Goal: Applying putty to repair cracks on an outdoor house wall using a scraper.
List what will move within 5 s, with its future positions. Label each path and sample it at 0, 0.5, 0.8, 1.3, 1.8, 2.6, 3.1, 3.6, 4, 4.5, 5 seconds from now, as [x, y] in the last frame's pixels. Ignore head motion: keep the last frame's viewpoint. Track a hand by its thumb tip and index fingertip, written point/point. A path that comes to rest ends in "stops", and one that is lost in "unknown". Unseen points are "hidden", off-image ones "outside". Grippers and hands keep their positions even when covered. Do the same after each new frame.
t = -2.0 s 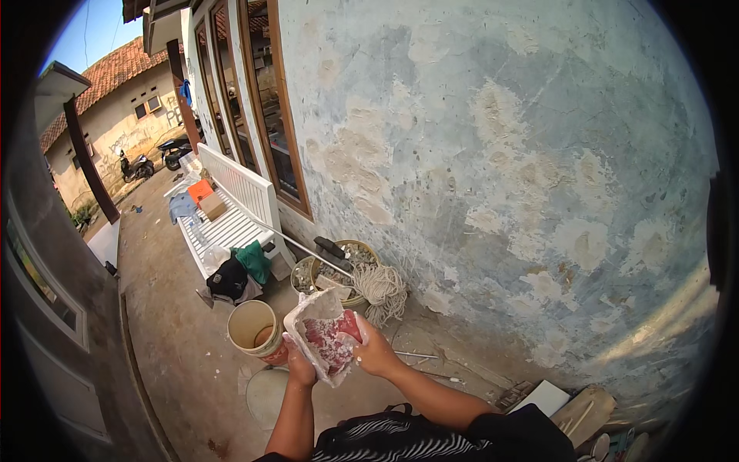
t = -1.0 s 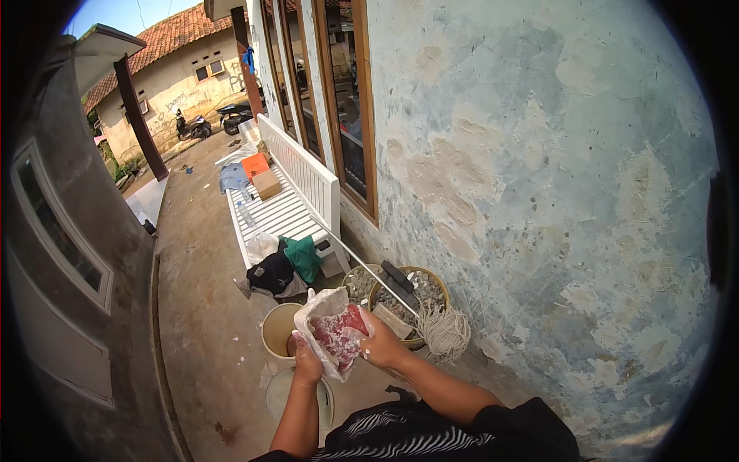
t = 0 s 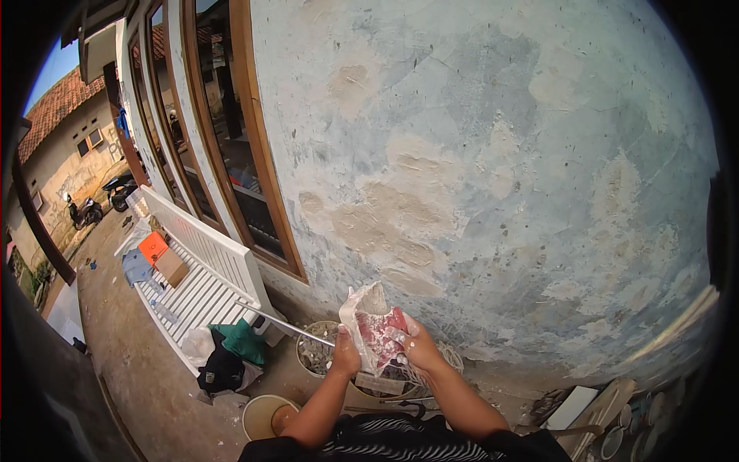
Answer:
rectangular plastic putty tub: [367, 327] [355, 323] [345, 321] [342, 322] [356, 329] [354, 337] [349, 335] [356, 336] [355, 339] [392, 341] [409, 334]
red putty scraper: [382, 331] [380, 333] [382, 329] [385, 336] [379, 342] [402, 331] [377, 356] [364, 354] [389, 348] [408, 348] [465, 330]
left hand: [338, 324]/[356, 313] [325, 323]/[349, 307] [308, 317]/[334, 301] [302, 313]/[332, 296] [320, 327]/[348, 310] [318, 320]/[349, 311] [308, 316]/[341, 304] [316, 318]/[349, 310] [318, 321]/[349, 313] [364, 319]/[385, 318] [381, 313]/[405, 308]
right hand: [388, 331]/[384, 316] [387, 335]/[386, 321] [394, 334]/[397, 318] [397, 343]/[410, 323] [388, 347]/[391, 332] [414, 342]/[426, 324] [390, 361]/[399, 337] [378, 358]/[382, 333] [400, 348]/[406, 331] [417, 356]/[427, 338] [475, 338]/[472, 330]

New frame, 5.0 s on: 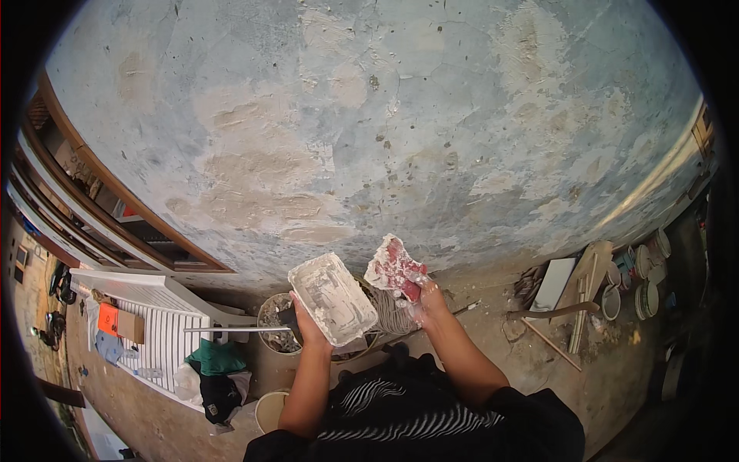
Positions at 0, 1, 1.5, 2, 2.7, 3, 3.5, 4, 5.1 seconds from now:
rectangular plastic putty tub: [333, 299] [278, 286] [277, 283] [262, 282] [257, 285] [262, 284] [263, 288] [279, 286] [269, 286]
red putty scraper: [394, 268] [373, 227] [370, 240] [374, 225] [385, 225] [371, 223] [364, 240] [396, 220] [348, 235]
left hand: [291, 292]/[317, 272] [243, 278]/[267, 260] [244, 275]/[266, 258] [235, 272]/[253, 257] [225, 278]/[245, 261] [228, 278]/[249, 261] [229, 281]/[252, 263] [244, 276]/[267, 261] [237, 275]/[258, 260]
right hand: [408, 274]/[402, 266] [372, 230]/[369, 225] [368, 256]/[369, 248] [360, 246]/[372, 237] [372, 249]/[383, 239] [356, 245]/[367, 238] [373, 250]/[375, 245] [405, 227]/[412, 222] [340, 257]/[349, 248]

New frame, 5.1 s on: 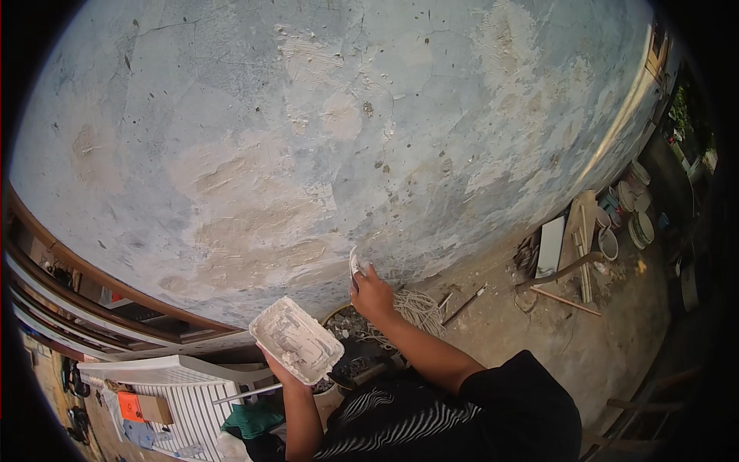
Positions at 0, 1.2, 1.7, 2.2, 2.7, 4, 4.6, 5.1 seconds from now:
rectangular plastic putty tub: [296, 341] [306, 345] [297, 349] [294, 347] [293, 349] [342, 357] [340, 374] [338, 371]
red putty scraper: [354, 266] [397, 237] [399, 238] [372, 266] [372, 252] [431, 238] [413, 263] [404, 259]
left hand: [260, 341]/[275, 319] [269, 345]/[284, 322] [261, 351]/[277, 327] [257, 347]/[272, 324] [258, 349]/[273, 328] [305, 361]/[317, 336] [305, 382]/[315, 354] [303, 378]/[313, 352]
right hand: [354, 290]/[359, 278] [409, 239]/[414, 232] [395, 260]/[402, 252] [380, 284]/[383, 277] [369, 279]/[373, 268] [426, 250]/[429, 247] [426, 270]/[423, 264] [415, 266]/[414, 261]

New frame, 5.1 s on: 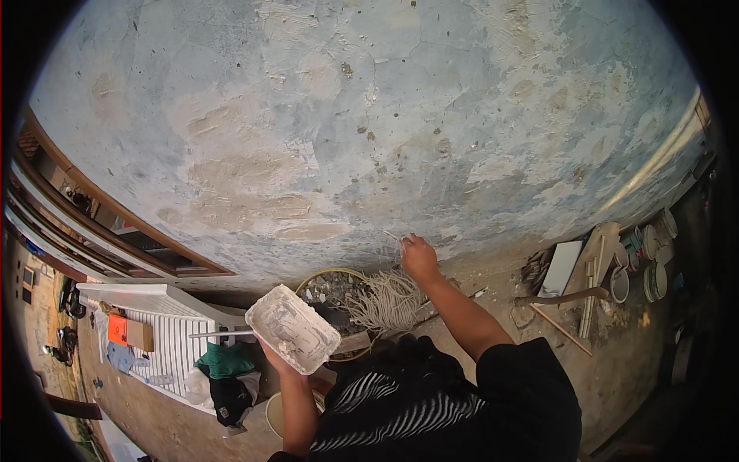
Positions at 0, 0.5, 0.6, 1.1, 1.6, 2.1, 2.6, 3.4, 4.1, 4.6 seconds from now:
rectangular plastic putty tub: [292, 329] [297, 322] [300, 322] [296, 326] [305, 316] [301, 319] [301, 318] [291, 314] [306, 315] [288, 328]
red putty scraper: [396, 238] [396, 241] [396, 238] [397, 249] [392, 242] [391, 237] [390, 238] [395, 251] [374, 258] [384, 255]
left hand: [257, 327]/[274, 305] [259, 321]/[278, 297] [260, 321]/[279, 297] [259, 324]/[277, 301] [267, 312]/[285, 291] [264, 316]/[282, 295] [264, 314]/[282, 293] [257, 312]/[274, 291] [266, 314]/[284, 292] [252, 328]/[268, 304]
right hand: [405, 248]/[406, 242] [402, 249]/[404, 244] [404, 247]/[405, 242] [402, 254]/[404, 250] [401, 249]/[403, 246] [400, 247]/[402, 245] [395, 248]/[397, 246] [404, 250]/[401, 248] [387, 255]/[382, 253] [399, 258]/[395, 254]

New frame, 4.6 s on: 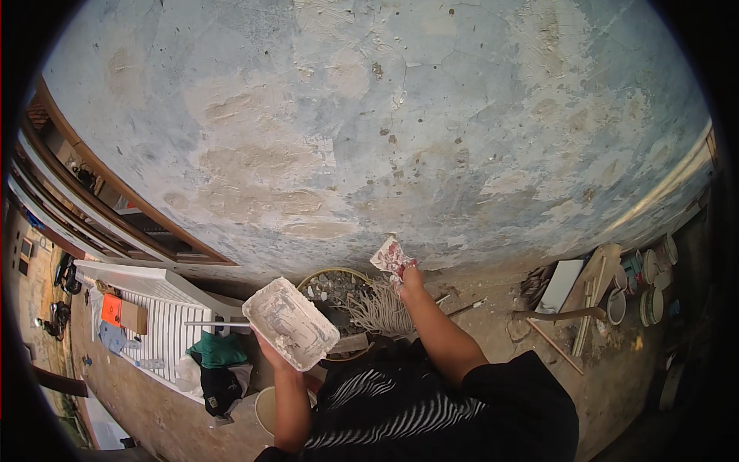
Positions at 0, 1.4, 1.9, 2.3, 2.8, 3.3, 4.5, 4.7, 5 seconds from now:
rectangular plastic putty tub: [290, 323] [302, 319] [318, 317] [343, 306] [307, 291] [312, 306] [300, 289] [306, 287] [294, 301]
red putty scraper: [390, 258] [397, 252] [384, 258] [379, 277] [365, 290] [376, 281] [360, 298] [369, 297] [427, 244]
left hand: [254, 320]/[272, 298] [260, 316]/[280, 294] [275, 314]/[300, 291] [297, 298]/[327, 278] [254, 307]/[278, 271] [255, 327]/[276, 282] [279, 334]/[269, 279] [280, 328]/[274, 280] [250, 325]/[262, 285]
right hand: [405, 262]/[402, 258] [409, 253]/[404, 252] [396, 256]/[391, 249] [390, 285]/[391, 277] [376, 301]/[376, 294] [392, 293]/[390, 289] [380, 299]/[370, 286] [388, 293]/[375, 284] [438, 257]/[430, 254]

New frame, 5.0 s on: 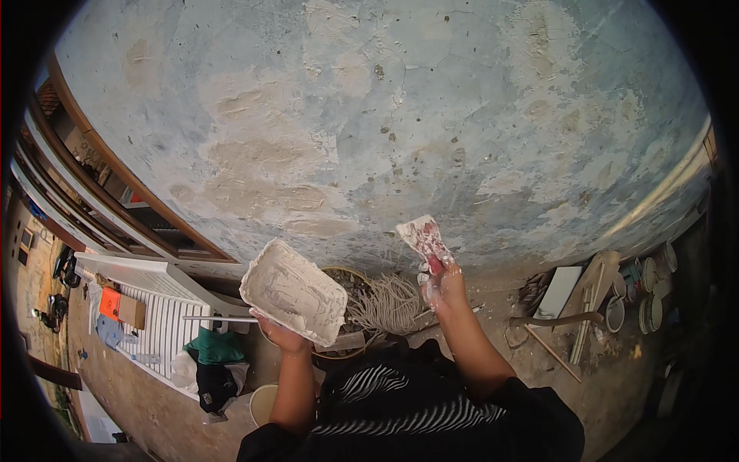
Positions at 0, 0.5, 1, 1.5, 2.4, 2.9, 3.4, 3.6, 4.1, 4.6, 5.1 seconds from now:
rectangular plastic putty tub: [293, 292] [282, 310] [277, 314] [277, 313] [278, 310] [277, 313] [286, 309] [287, 310] [281, 315] [284, 313] hidden
red putty scraper: [425, 243] [403, 255] [407, 255] [408, 262] [404, 262] [420, 254] [407, 252] [403, 252] [401, 251] [398, 258] [411, 251]
left hand: [249, 313]/[263, 276] [239, 325]/[254, 291] [233, 329]/[248, 297] [234, 328]/[250, 297] [235, 325]/[252, 292] [233, 326]/[249, 294] [243, 321]/[259, 288] [244, 321]/[261, 289] [238, 327]/[253, 296] [241, 326]/[255, 294] unknown
right hand: [436, 255]/[427, 252] [413, 256]/[403, 253] [416, 245]/[410, 240] [415, 258]/[412, 254] [409, 263]/[403, 262] [425, 252]/[420, 249] [410, 249]/[408, 247] [407, 254]/[404, 252] [405, 245]/[400, 244] [400, 256]/[397, 255] [414, 255]/[409, 256]

